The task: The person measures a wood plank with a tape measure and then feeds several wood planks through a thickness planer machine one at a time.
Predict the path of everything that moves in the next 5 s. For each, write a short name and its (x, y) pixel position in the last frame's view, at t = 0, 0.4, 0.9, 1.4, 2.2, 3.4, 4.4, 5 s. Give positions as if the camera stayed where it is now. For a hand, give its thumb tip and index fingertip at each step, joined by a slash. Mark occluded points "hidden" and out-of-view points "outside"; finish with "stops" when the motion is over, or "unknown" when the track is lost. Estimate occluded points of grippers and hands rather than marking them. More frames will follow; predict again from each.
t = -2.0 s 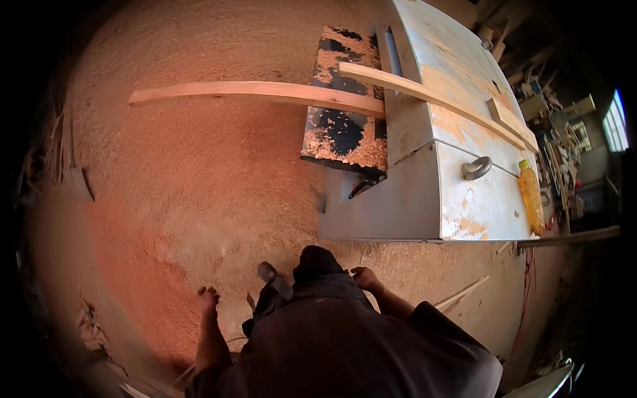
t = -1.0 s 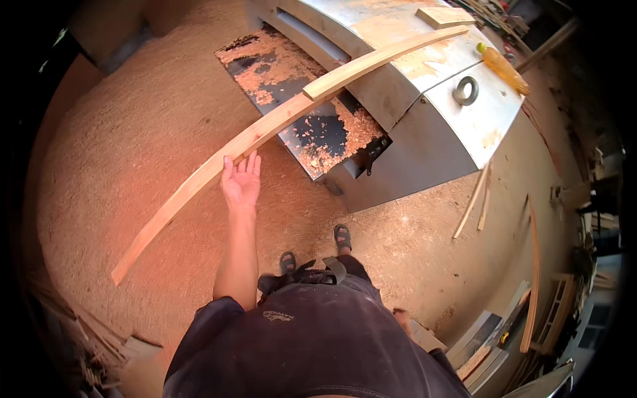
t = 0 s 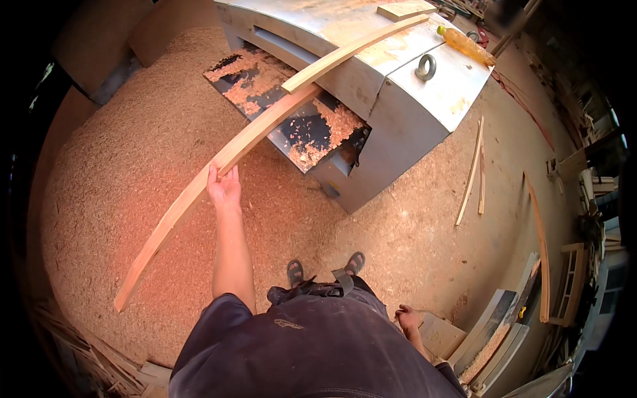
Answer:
long reddish wood plank: (239, 146) (235, 150) (228, 158) (222, 165) (213, 172) (207, 176) (200, 183) (196, 189)
left hand: (210, 166)/(214, 161) (212, 163)/(215, 159) (206, 170)/(208, 167) (199, 176)/(201, 173) (192, 181)/(194, 178) (184, 189)/(185, 186) (171, 202)/(173, 198) (165, 213)/(167, 208)
right hand: (397, 314)/(401, 308) (387, 332)/(390, 327) (390, 325)/(393, 318) (392, 321)/(395, 314) (389, 327)/(392, 320) stops

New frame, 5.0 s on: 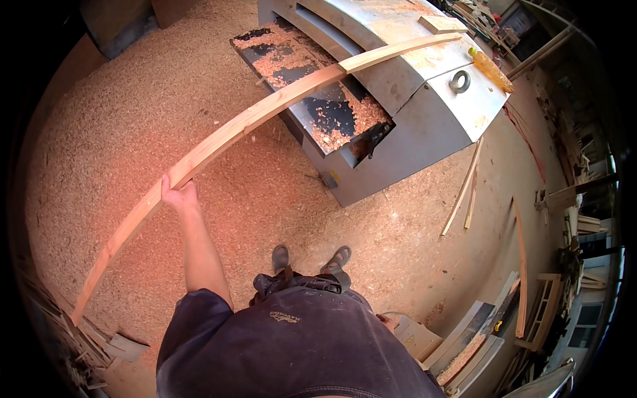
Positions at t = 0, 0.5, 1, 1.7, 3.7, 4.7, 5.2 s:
long reddish wood plank: (201, 155) (195, 168) (190, 198) (170, 227) (479, 239) (487, 245) (505, 248)
left hand: (164, 175)/(167, 171) (153, 197)/(158, 189) (153, 231)/(157, 221) (139, 258)/(141, 246) (511, 40)/(493, 8) (527, 154)/(521, 155) (528, 192)/(525, 194)
right hand: (373, 321)/(376, 315) (375, 319)/(378, 312) (369, 299)/(372, 292) (294, 213)/(294, 202) (490, 295)/(486, 293) (489, 330)/(488, 326) (517, 316)/(515, 315)

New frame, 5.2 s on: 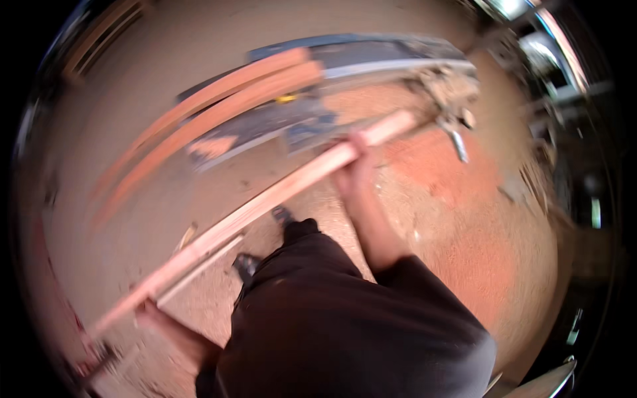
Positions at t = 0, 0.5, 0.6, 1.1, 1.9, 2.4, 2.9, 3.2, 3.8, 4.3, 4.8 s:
long reddish wood plank: (231, 227) (210, 173) (206, 179) (197, 166) (232, 144) (237, 144) (238, 147) (223, 139) (128, 190) stops
left hand: (129, 283)/(130, 277) (132, 232)/(135, 219) (131, 240)/(131, 225) (137, 250)/(134, 225) (204, 146)/(215, 136) (223, 134)/(235, 130) (238, 134)/(245, 138) (250, 135)/(250, 131) (208, 249)/(207, 244) (223, 284)/(221, 284) (229, 281)/(227, 288)
right hand: (366, 137)/(361, 138) (291, 321)/(259, 264) (294, 335)/(234, 304) (265, 314)/(185, 249) (277, 136)/(278, 115) (343, 104)/(349, 78) (346, 101)/(354, 104) (337, 90)/(346, 96) (281, 132)/(282, 135) (221, 222)/(220, 216) (198, 224)/(198, 218)

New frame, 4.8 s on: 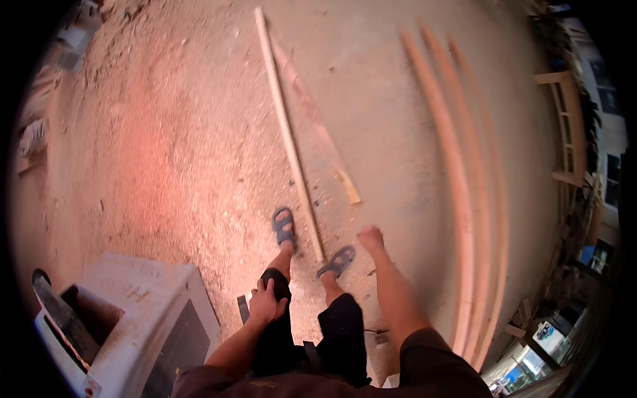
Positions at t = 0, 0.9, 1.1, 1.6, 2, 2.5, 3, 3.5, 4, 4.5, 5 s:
pale plank with dark marks: (317, 124) (284, 134) (285, 136) (297, 170) (284, 173) (97, 178) (50, 195) (42, 267) hidden hidden hidden
left hand: (285, 302)/(269, 282) (275, 295)/(260, 281) (274, 295)/(259, 283) (297, 288)/(286, 280) (318, 182)/(328, 187) (101, 175)/(111, 168) unknown
right hand: (359, 234)/(365, 230) (305, 227)/(311, 214) (300, 222)/(311, 213) (328, 286)/(329, 275) (422, 362)/(435, 337) (439, 226)/(427, 173) unknown

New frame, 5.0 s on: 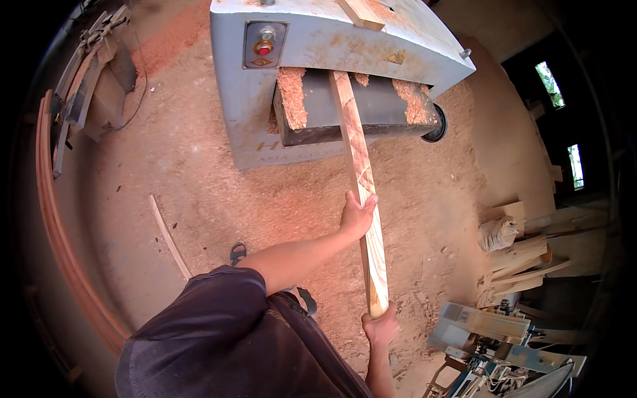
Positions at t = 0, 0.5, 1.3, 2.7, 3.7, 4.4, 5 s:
pale plank with dark marks: (361, 164) (369, 154) (371, 151) hidden (347, 106) stops
long pale wood plank: (171, 242) (171, 242) (171, 242) (194, 281) (129, 277) (248, 296) (352, 307)
left hand: (375, 198)/(358, 194) (312, 214)/(313, 213) (189, 347)/(181, 338) (176, 371)/(169, 366) (134, 311)/(140, 309) (244, 331)/(249, 317) (358, 299)/(354, 298)
right hand: (370, 315)/(387, 307) (382, 297)/(399, 286) (379, 275)/(396, 258) (212, 306)/(219, 299) (159, 352)/(159, 339) (303, 389)/(302, 390) outside

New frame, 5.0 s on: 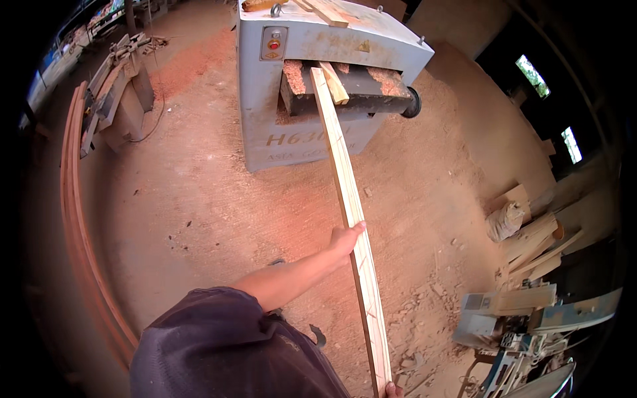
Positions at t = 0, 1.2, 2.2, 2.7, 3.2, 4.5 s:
long pale wood plank: (355, 219) (360, 171) (354, 151) (381, 151) stops
left hand: (362, 223)/(360, 231) (368, 180)/(362, 183) (229, 279)/(221, 273) (185, 301)/(185, 301) (179, 287)/(176, 290) (145, 97)/(143, 101)
right hand: (388, 378)/(386, 380) (403, 284)/(398, 295) (378, 271)/(394, 254) (313, 222)/(314, 197) (312, 244)/(313, 238) (221, 102)/(224, 105)

